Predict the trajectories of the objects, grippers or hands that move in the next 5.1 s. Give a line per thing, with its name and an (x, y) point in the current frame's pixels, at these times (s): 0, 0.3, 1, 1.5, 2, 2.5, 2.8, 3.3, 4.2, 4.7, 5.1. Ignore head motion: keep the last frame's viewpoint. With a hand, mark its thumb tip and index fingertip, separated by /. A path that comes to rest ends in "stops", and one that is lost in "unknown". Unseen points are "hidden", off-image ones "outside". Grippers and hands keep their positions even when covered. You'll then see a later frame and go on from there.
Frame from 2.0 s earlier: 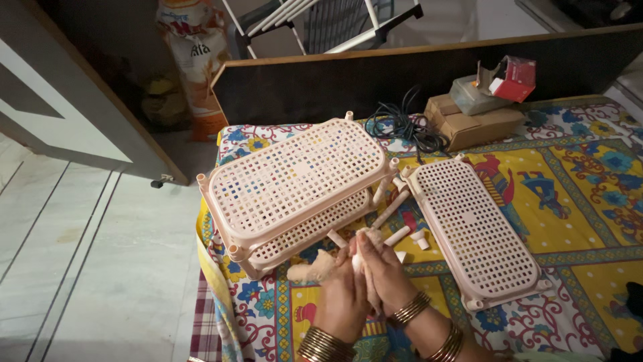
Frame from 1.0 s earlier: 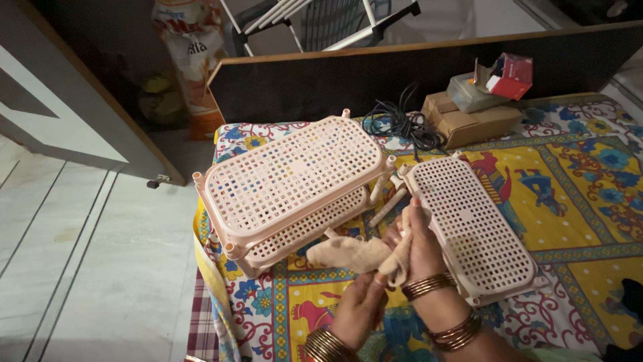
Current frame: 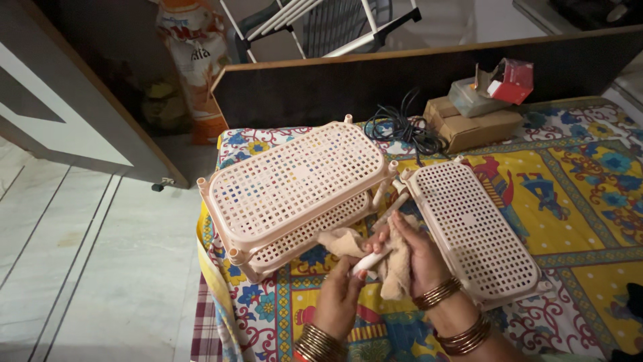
beige cloth: (387, 259) (392, 259) (352, 276) (362, 266) (382, 255) (384, 242) (352, 298) (359, 292) (356, 294) (353, 296) (378, 259)
pink plastic rod: (371, 260) (378, 253) (365, 245) (357, 238) (360, 245) (354, 250) (353, 240) (357, 239) (349, 236) (352, 237) (363, 248)
left hand: (365, 272)/(365, 270) (365, 272)/(376, 279) (356, 274)/(366, 264) (347, 260)/(356, 265) (348, 257)/(362, 253) (341, 256)/(358, 241) (338, 258)/(353, 252) (338, 258)/(355, 251) (335, 251)/(350, 255) (334, 249)/(352, 253) (353, 264)/(367, 249)
right hand: (402, 215)/(388, 237) (414, 209)/(380, 222) (377, 229)/(354, 234) (354, 249)/(341, 240) (389, 219)/(399, 210) (378, 233)/(379, 214) (351, 263)/(340, 249) (361, 259)/(347, 243) (349, 258)/(340, 243) (344, 263)/(336, 243) (381, 228)/(375, 213)

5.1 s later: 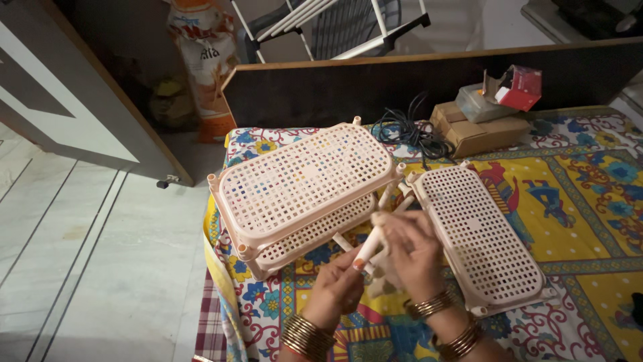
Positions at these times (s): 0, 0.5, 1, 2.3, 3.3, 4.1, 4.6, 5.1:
beige cloth: (384, 259) (387, 281) (399, 295) (328, 296) (289, 277) (280, 281) (284, 279) (442, 263)
pink plastic rod: (369, 248) (375, 264) (391, 264) (317, 229) (237, 236) stops
left hand: (359, 264)/(373, 249) (381, 278)/(373, 255) (378, 279)/(375, 306) (228, 261)/(221, 236) (252, 255)/(245, 247) (246, 255)/(241, 241) (249, 255)/(240, 244) (251, 252)/(242, 247)
right hand: (388, 229)/(382, 214) (383, 230)/(382, 227) (402, 219)/(389, 244) (306, 242)/(307, 240) (241, 248)/(252, 234) (237, 252)/(246, 236) (252, 249)/(257, 230) (463, 214)/(459, 217)

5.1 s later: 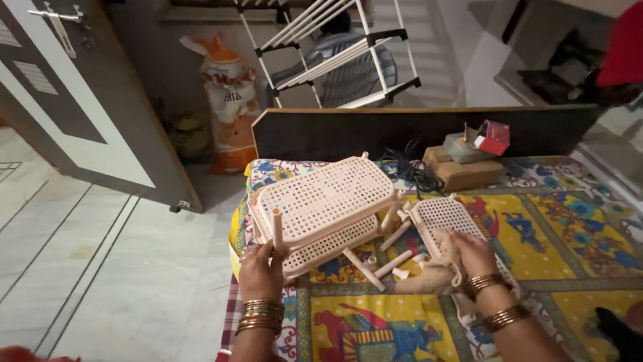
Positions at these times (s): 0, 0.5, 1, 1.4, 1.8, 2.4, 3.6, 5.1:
beige cloth: (436, 271) (420, 263) (421, 253) (415, 255) (413, 244) (408, 245) (411, 294) (392, 303)
pink plastic rod: (364, 269) (364, 269) (364, 269) (360, 262) (391, 237) hidden (410, 245) (397, 244)
left hand: (284, 248)/(276, 244) (285, 266)/(273, 273) (364, 274)/(362, 281) (373, 272)/(360, 275) (383, 258)/(389, 266) (393, 254)/(406, 260) (401, 242)/(401, 242) (402, 247)/(397, 247)
right hand: (451, 229)/(448, 233) (446, 230)/(437, 236) (436, 234)/(430, 230) (431, 238)/(428, 234) (417, 238)/(417, 224) (417, 243)/(414, 229) (421, 237)/(417, 254) (404, 245)/(399, 259)

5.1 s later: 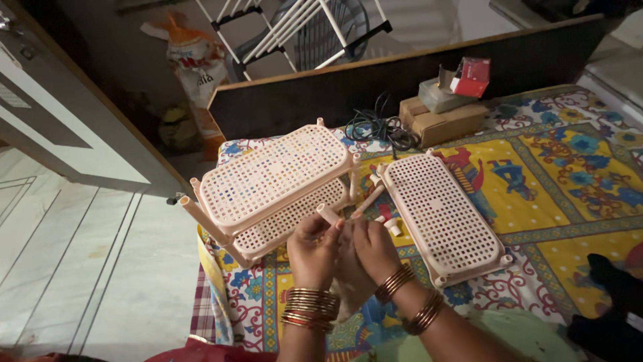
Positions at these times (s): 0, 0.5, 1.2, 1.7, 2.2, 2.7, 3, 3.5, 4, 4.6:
beige cloth: (351, 280) (357, 280) (349, 277) (353, 288) (352, 253) (346, 237) (375, 236) (405, 213) (349, 234) (389, 219)
pink plastic rod: (336, 220) (333, 221) (323, 219) (324, 218) (295, 194) (355, 236) (391, 262) (355, 224) (364, 219) (374, 223)
left hand: (341, 223)/(338, 223) (347, 223)/(346, 218) (328, 217)/(317, 209) (328, 216)/(330, 206) (308, 213)/(312, 211) (373, 237)/(372, 228) (391, 250)/(387, 269) (347, 238)/(360, 245) (363, 248)/(358, 246) (363, 237)/(380, 244)
right hand: (357, 218)/(358, 232) (355, 223)/(353, 232) (350, 222)/(348, 236) (354, 221)/(341, 230) (377, 211)/(363, 215) (386, 202)/(367, 204) (418, 186)/(407, 206) (438, 178)/(425, 184) (361, 214)/(363, 200) (405, 188)/(384, 192)

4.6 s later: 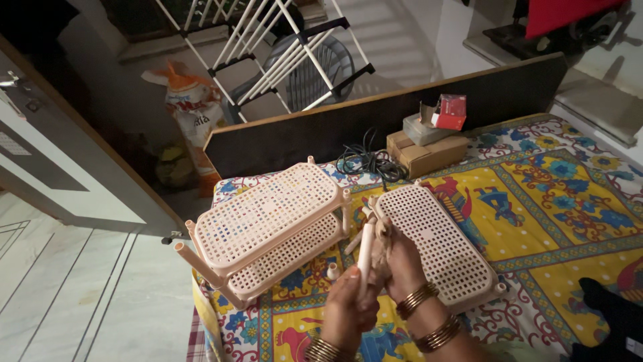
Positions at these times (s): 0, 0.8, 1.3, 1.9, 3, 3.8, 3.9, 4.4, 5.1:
beige cloth: (380, 251) (376, 241) (343, 273) (341, 276) (333, 321) (349, 279) (354, 276) stops
pink plastic rod: (365, 256) (371, 265) (342, 248) (326, 262) (281, 274) (112, 204) (138, 205) (160, 201) (160, 204)
left hand: (354, 271)/(371, 278) (372, 272)/(386, 284) (340, 271)/(349, 287) (332, 257)/(333, 255) (297, 275)/(298, 265) (151, 201)/(152, 192) (158, 193)/(165, 192) (185, 195)/(181, 188) (179, 191)/(183, 198)
right hand: (393, 221)/(374, 225) (387, 221)/(368, 232) (345, 249)/(329, 248) (325, 270)/(330, 260) (310, 299)/(300, 264) (336, 269)/(336, 270) (340, 266)/(342, 264) (346, 266)/(346, 266) (348, 264)/(349, 269)

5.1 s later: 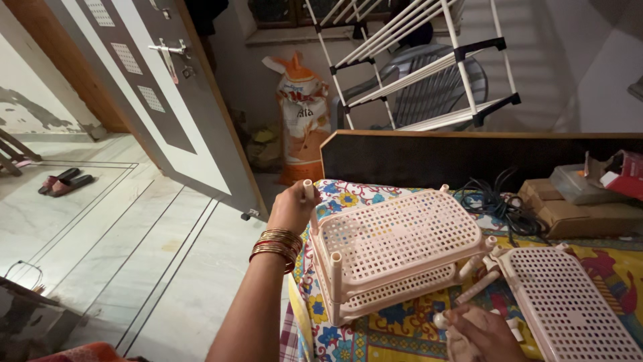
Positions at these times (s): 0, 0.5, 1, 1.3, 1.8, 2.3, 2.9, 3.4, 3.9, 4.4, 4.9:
beige cloth: (466, 334) (478, 336) (533, 323) (577, 308) (624, 319) (584, 303) (558, 293) (530, 291) (519, 304) (569, 292) (518, 300)
pink plastic rod: (309, 203) (313, 204) (318, 205) stops
pink plastic rod: (493, 320) (493, 320) (493, 320) (493, 320) (493, 320) (502, 312) (576, 316) (552, 339) (571, 333) (591, 326) (561, 288)
left hand: (313, 189)/(313, 196) (318, 203)/(313, 198) (315, 214)/(310, 199) (315, 293)/(306, 296) (457, 321)/(456, 315) (469, 317)/(461, 307) (520, 291)/(534, 304) (481, 289)/(500, 316) (465, 285)/(492, 314) (518, 307)/(521, 290) (476, 284)/(495, 279)
right hand: (457, 314)/(453, 318) (466, 324)/(463, 323) (579, 295)/(551, 286) (613, 293)/(608, 277) outside (608, 295)/(602, 276) (558, 298)/(559, 274) (530, 329)/(531, 302) (512, 338)/(508, 315) (574, 314)/(577, 283) (517, 332)/(502, 310)

